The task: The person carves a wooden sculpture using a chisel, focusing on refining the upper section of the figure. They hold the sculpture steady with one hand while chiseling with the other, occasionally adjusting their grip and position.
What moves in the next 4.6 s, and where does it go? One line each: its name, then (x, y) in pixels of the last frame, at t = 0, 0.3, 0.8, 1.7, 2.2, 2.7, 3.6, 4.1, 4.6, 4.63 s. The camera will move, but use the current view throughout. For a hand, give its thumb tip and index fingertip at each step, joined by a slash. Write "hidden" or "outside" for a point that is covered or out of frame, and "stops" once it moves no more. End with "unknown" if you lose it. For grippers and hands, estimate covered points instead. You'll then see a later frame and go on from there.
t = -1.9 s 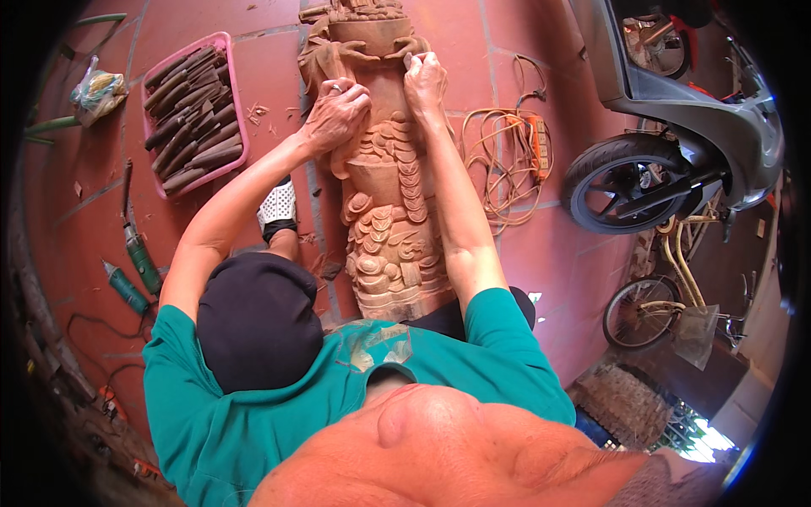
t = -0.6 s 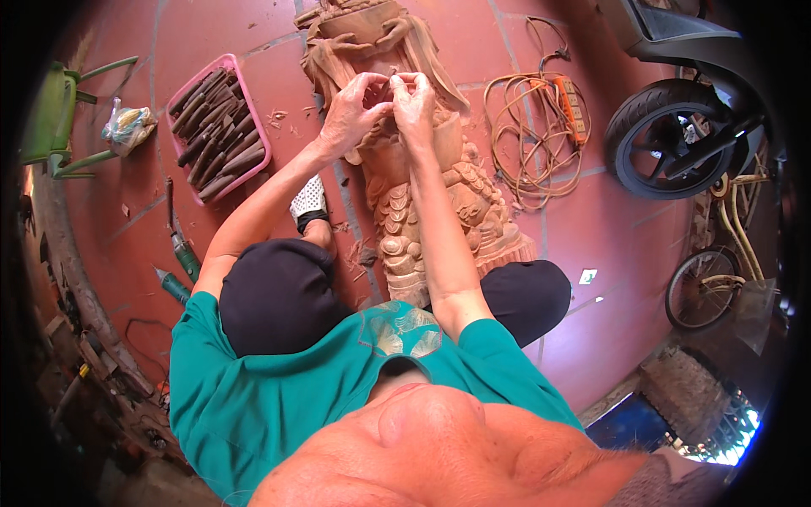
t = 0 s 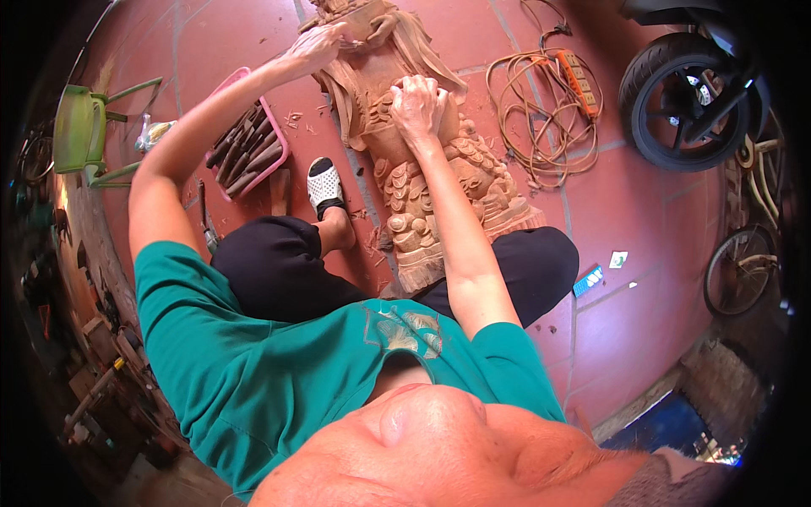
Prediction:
small piece of sandpaper: hidden hidden hidden (373, 43) hidden hidden (389, 40) (389, 40) hidden hidden
left hand: (339, 38)/(350, 34) (379, 30)/(382, 25) (382, 48)/(383, 43) (367, 53)/(366, 51) (373, 54)/(373, 53) (382, 49)/(378, 45) (385, 48)/(387, 45) (385, 47)/(385, 47) (388, 53)/(388, 54) (390, 56)/(390, 58)

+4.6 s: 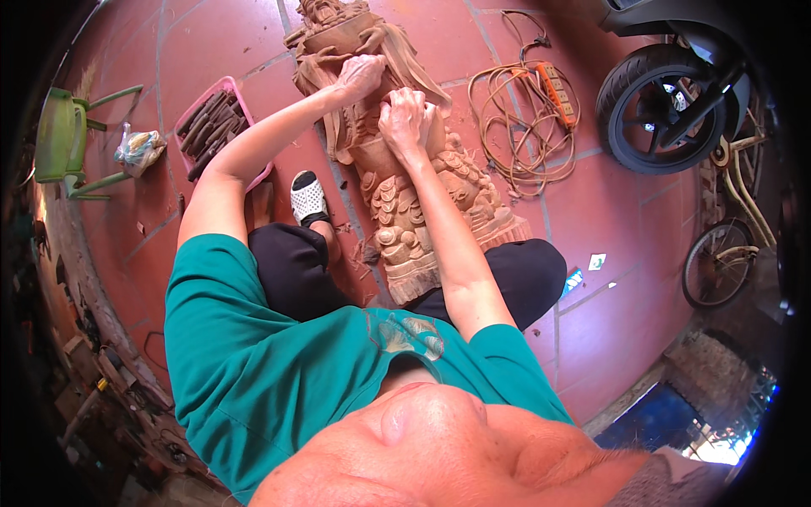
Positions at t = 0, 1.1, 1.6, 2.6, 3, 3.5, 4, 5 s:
left hand: (376, 68)/(375, 70) (367, 62)/(370, 54) (349, 73)/(347, 71) (365, 66)/(364, 62) (355, 66)/(360, 56) (355, 68)/(359, 58) (367, 53)/(378, 41) (341, 65)/(348, 58)

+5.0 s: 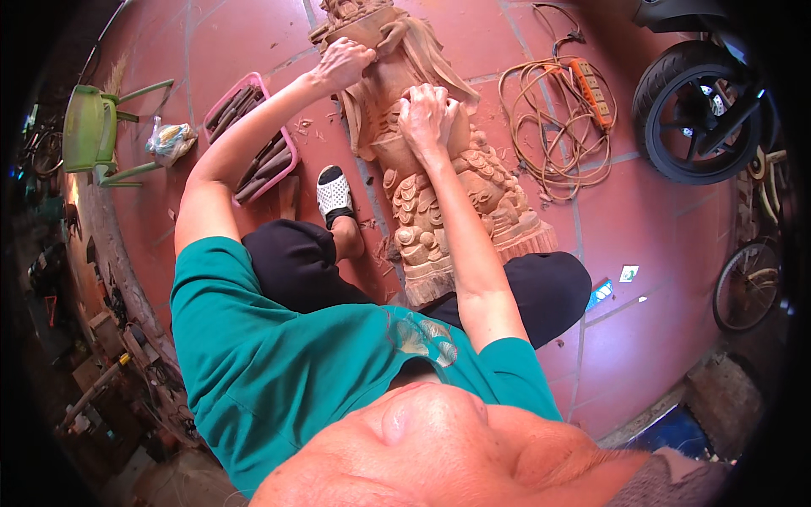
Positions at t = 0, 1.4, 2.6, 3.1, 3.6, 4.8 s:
left hand: (364, 60)/(371, 53) (375, 33)/(379, 32) (365, 33)/(374, 29) (352, 41)/(361, 39) (378, 73)/(375, 69) (371, 67)/(369, 66)

